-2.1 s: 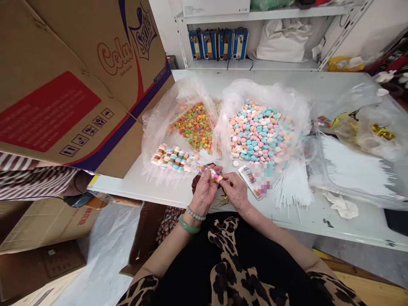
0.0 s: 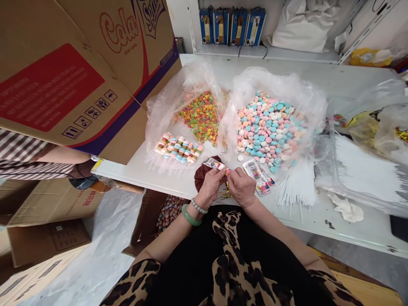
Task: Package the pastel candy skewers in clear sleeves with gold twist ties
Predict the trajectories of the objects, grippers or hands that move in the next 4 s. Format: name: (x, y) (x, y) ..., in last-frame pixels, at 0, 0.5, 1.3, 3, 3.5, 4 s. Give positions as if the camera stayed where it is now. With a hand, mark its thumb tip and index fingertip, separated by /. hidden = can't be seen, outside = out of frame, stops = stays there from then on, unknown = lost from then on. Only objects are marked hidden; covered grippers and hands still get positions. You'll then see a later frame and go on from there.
pastel candy skewer: (219, 167) (216, 166) (216, 165) hidden hidden (204, 181)
clear printed sleeve: (215, 164) (213, 163) (214, 164) hidden hidden (203, 179)
left hand: (228, 168)/(226, 169) (215, 162)/(216, 160) (223, 168)/(223, 172) unknown

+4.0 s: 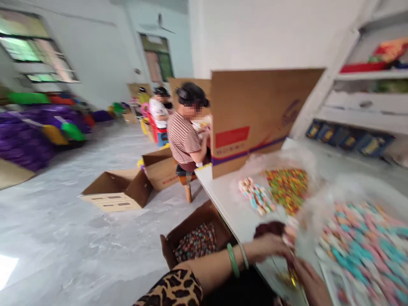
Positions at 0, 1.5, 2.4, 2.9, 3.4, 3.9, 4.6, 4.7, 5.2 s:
pastel candy skewer: (290, 233) (297, 235) (318, 247) (315, 249) (315, 291) (323, 255) (238, 241) hidden hidden
clear printed sleeve: (290, 230) (299, 234) (320, 246) (317, 248) (317, 295) (324, 258) (237, 240) hidden hidden
gold twist tie: hidden (320, 270) (304, 251) (305, 255) (301, 267) (310, 232) (252, 249) hidden hidden
left hand: (296, 250)/(288, 245) (294, 241)/(287, 243) (310, 252)/(299, 255) (312, 256)/(299, 257) (310, 265)/(298, 263) unknown
right hand: (286, 243)/(281, 237) (325, 277)/(315, 269) (309, 257)/(303, 257) (306, 256)/(308, 262) (304, 270)/(302, 277) (312, 235)/(309, 247) (265, 251)/(264, 258) (272, 248)/(269, 252) (275, 244)/(271, 245)

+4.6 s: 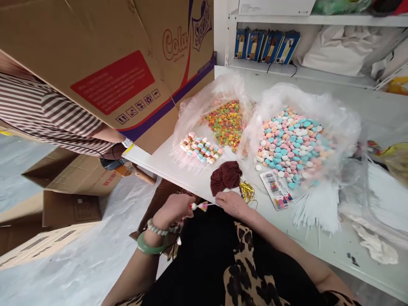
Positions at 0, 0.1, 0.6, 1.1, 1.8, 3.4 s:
pastel candy skewer: hidden hidden hidden (301, 172) (295, 181) (303, 185)
clear printed sleeve: hidden hidden hidden (278, 182) hidden (284, 188)
left hand: (196, 210)/(195, 208) (197, 195)/(198, 192) (209, 172)/(210, 175) (268, 193)/(266, 194) (276, 186)/(281, 182) (284, 180)/(276, 184)
right hand: (219, 199)/(219, 204) (224, 192)/(222, 197) (226, 187)/(223, 190) (287, 185)/(284, 181) (289, 189)/(287, 192) (289, 196)/(289, 198)

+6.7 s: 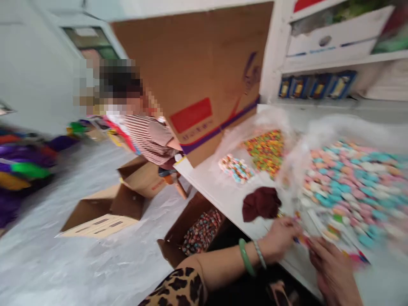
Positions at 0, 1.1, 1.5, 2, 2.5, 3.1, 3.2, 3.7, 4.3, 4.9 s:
pastel candy skewer: (333, 228) (313, 222) (316, 224) (314, 229) (297, 226) (294, 226) (294, 225) (290, 221) (292, 217) (294, 219)
clear printed sleeve: (298, 228) (291, 222) (291, 222) (272, 201) (269, 201) (275, 200) (274, 198) (281, 202) (286, 201) (284, 202)
left hand: (308, 231)/(301, 233) (291, 210)/(291, 219) (302, 228)/(297, 228) (274, 200)/(274, 201) (268, 198)/(272, 198) (280, 201)/(278, 200) (284, 204)/(281, 202) (291, 212)/(287, 215) (290, 208)/(289, 215) (291, 210)/(282, 218)
right hand: (303, 237)/(305, 241) (304, 240)/(306, 247) (308, 240)/(312, 248) (333, 257)/(323, 253) (319, 255)/(310, 252) (319, 258)/(307, 251) (317, 256)/(307, 252) (307, 250)/(300, 250) (305, 244)/(301, 247) (307, 245)/(302, 246)

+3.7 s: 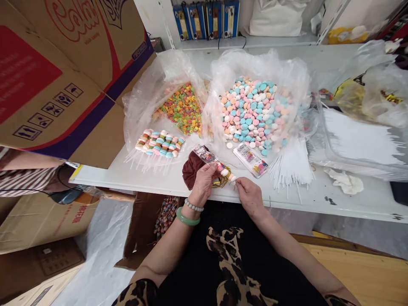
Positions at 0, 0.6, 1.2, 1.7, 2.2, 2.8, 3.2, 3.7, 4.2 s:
left hand: (219, 163)/(218, 166) (217, 159)/(220, 164) (219, 161)/(215, 171) (211, 157)/(212, 158) (216, 161)/(215, 161) (218, 164)/(217, 163) (224, 167)/(224, 165) (228, 167)/(228, 169) (217, 158)/(218, 161)
right hand: (237, 183)/(234, 186) (235, 180)/(234, 183) (237, 179)/(234, 182) (240, 181)/(234, 182) (238, 181)/(233, 184) (233, 183)/(234, 183) (234, 178)/(231, 181) (232, 177)/(230, 180) (230, 179)/(232, 183)

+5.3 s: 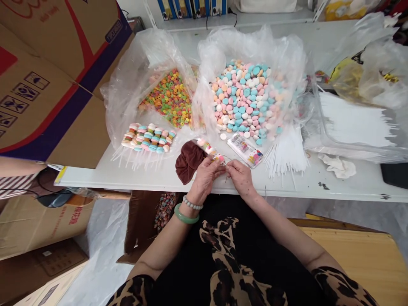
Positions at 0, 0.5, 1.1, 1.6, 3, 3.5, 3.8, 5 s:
pastel candy skewer: (212, 152) (214, 154) (214, 156) (217, 155) (216, 158) (221, 152) (209, 153) (214, 153)
clear printed sleeve: (210, 150) (212, 152) (212, 155) (216, 154) (214, 156) (220, 151) (207, 150) (212, 150)
left hand: (223, 159)/(220, 159) (221, 162)/(219, 163) (218, 165)/(215, 169) (225, 167)/(222, 173) (221, 168)/(220, 173) (224, 160)/(224, 163) (217, 154)/(216, 153) (218, 164)/(217, 165)

